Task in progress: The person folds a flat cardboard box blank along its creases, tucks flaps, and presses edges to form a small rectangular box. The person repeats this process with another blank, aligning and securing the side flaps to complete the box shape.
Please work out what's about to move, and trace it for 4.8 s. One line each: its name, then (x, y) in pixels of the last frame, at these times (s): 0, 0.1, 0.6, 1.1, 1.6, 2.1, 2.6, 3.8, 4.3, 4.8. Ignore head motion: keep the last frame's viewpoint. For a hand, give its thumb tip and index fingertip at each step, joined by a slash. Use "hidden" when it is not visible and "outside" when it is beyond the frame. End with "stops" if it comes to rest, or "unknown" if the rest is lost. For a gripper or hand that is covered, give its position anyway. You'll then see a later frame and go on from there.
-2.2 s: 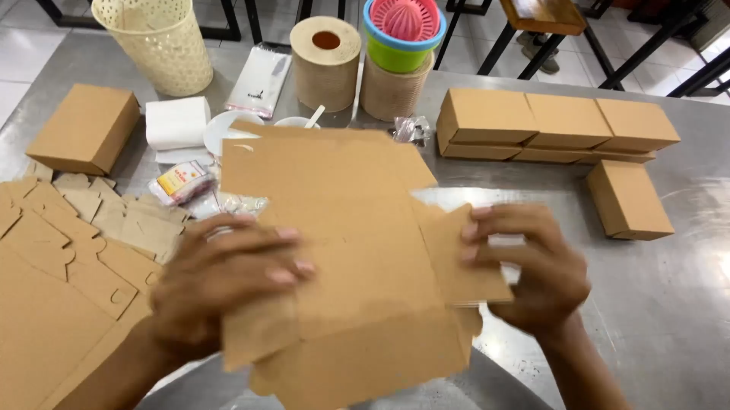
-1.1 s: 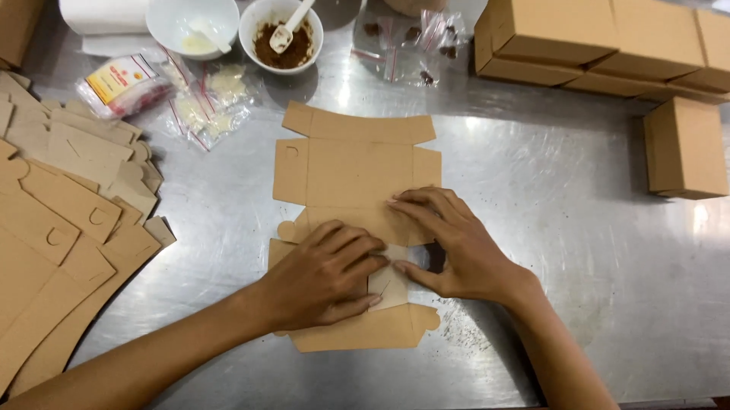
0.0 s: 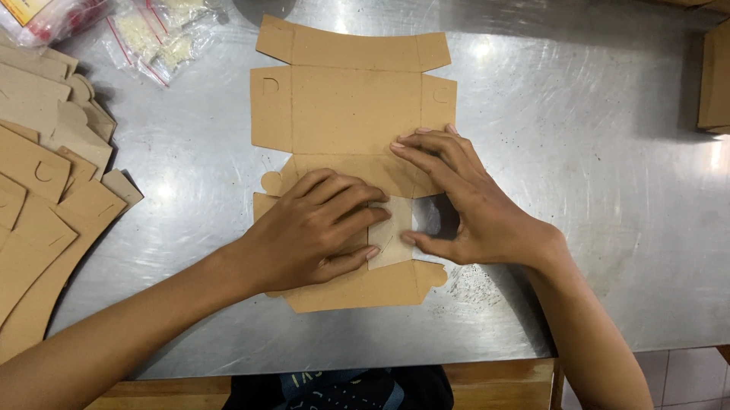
flat brown cardboard box blank: (354, 171) (353, 170) (354, 170) (354, 171) (354, 171) (354, 169) (353, 169) (350, 175) (335, 179) (339, 174)
left hand: (379, 248)/(384, 216) (378, 248)/(385, 216) (379, 249)/(384, 217) (377, 248)/(384, 216) (379, 245)/(388, 216) (377, 246)/(385, 215) (372, 251)/(381, 219) (271, 244)/(252, 206) (261, 262)/(251, 224) (302, 223)/(304, 167)
right hand: (398, 240)/(391, 149) (400, 224)/(393, 146) (404, 200)/(394, 146) (400, 256)/(391, 152) (399, 232)/(394, 150) (408, 189)/(398, 145) (398, 246)/(392, 153) (415, 209)/(356, 174) (361, 187)/(322, 172) (358, 181)/(323, 166)

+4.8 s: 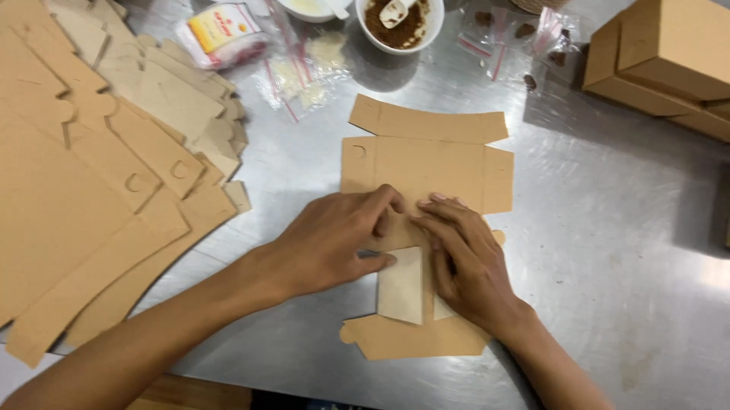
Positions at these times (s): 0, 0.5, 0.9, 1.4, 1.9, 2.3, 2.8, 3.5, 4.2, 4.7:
left hand: (385, 263)/(397, 215) (380, 266)/(398, 211) (379, 302)/(404, 218) (380, 285)/(406, 208) (382, 255)/(405, 212) (383, 279)/(406, 213) (381, 307)/(412, 214) (382, 258)/(404, 221) (387, 302)/(410, 221) (388, 272)/(406, 226)
right hand: (437, 237)/(412, 218) (413, 257)/(408, 223) stops

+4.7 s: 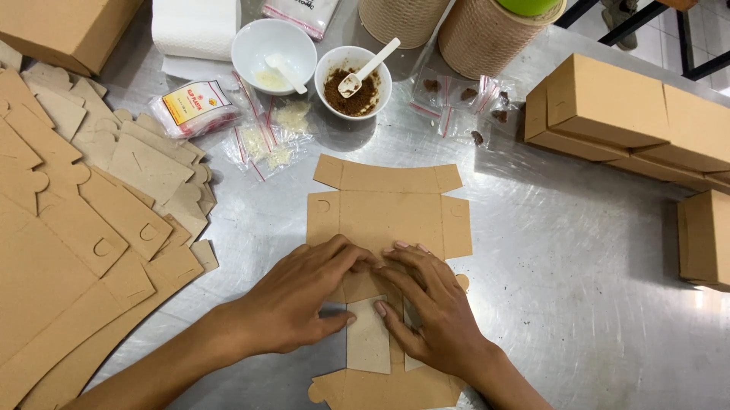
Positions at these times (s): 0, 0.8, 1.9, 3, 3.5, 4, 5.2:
flat brown cardboard box blank: (388, 280) (389, 282) (392, 285) (405, 255) (389, 309) (361, 281) (337, 275)
left hand: (354, 321)/(370, 275) (355, 357)/(377, 268) (354, 338)/(374, 277) (300, 253)/(251, 238) (343, 262)/(334, 211) (391, 226)/(418, 164) (399, 352)/(431, 282)
right hand: (377, 301)/(374, 269) (378, 303)/(377, 270) (428, 314)/(416, 292) (478, 337)/(479, 334) (482, 394)/(444, 322) (470, 278)/(469, 282) (425, 326)/(449, 266)

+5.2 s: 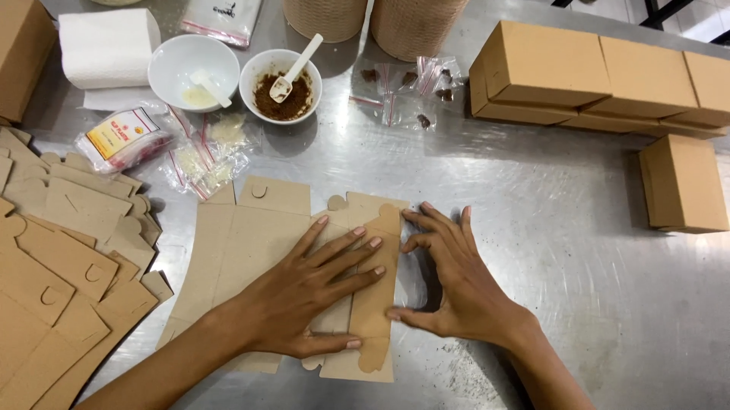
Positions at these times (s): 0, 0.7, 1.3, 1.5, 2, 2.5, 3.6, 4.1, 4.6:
left hand: (363, 349)/(387, 274) (367, 327)/(381, 245) (367, 327)/(381, 245) (368, 327)/(381, 245) (368, 326)/(379, 244) stops
right hand: (388, 317)/(403, 254) (394, 247)/(406, 211) (379, 338)/(402, 208) (378, 328)/(401, 208) (386, 261)/(410, 198) (391, 249)/(408, 198) (377, 318)/(401, 205) (390, 265)/(408, 199) (396, 242)/(409, 194)

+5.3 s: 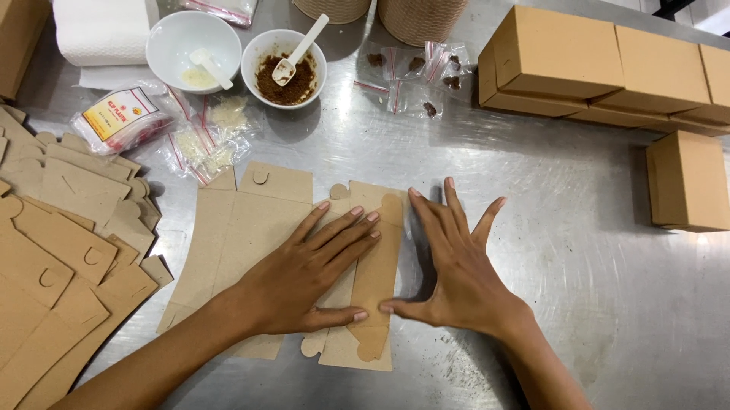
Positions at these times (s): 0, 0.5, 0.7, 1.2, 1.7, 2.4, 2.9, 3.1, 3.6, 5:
flat brown cardboard box blank: (290, 265) (290, 267) (290, 267) (288, 269) (288, 270) (289, 268) (283, 276) (278, 278) (327, 258) (308, 302)
left hand: (368, 316)/(380, 233) (368, 317)/(380, 233) (368, 318)/(379, 234) (366, 318)/(377, 234) (369, 326)/(375, 242) (365, 318)/(370, 228) (362, 321)/(365, 217) (359, 323)/(371, 224) (369, 359)/(408, 343) (375, 338)/(395, 264)
right hand: (378, 312)/(413, 193) (375, 303)/(406, 200) (383, 271)/(413, 202) (399, 228)/(413, 185) (388, 285)/(410, 213) (389, 284)/(405, 211) (390, 240)/(403, 209) (369, 265)/(397, 214) (479, 270)/(500, 230) (420, 341)/(442, 288)

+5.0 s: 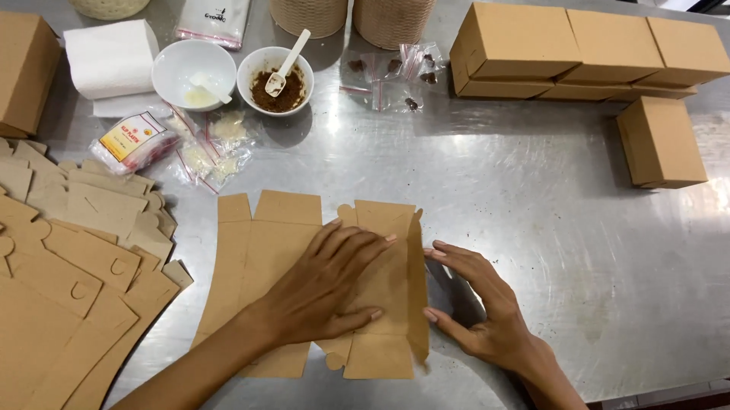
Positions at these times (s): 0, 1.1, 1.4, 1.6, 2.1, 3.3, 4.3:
left hand: (383, 313)/(392, 241) (392, 335)/(379, 262) (392, 334)/(381, 258) (391, 331)/(384, 255) (386, 307)/(383, 256) stops
right hand: (423, 309)/(437, 255) (403, 283)/(435, 191) (404, 253)/(435, 171) (404, 242)/(433, 167) (402, 267)/(423, 191) (399, 291)/(420, 208) (404, 257)/(421, 188)

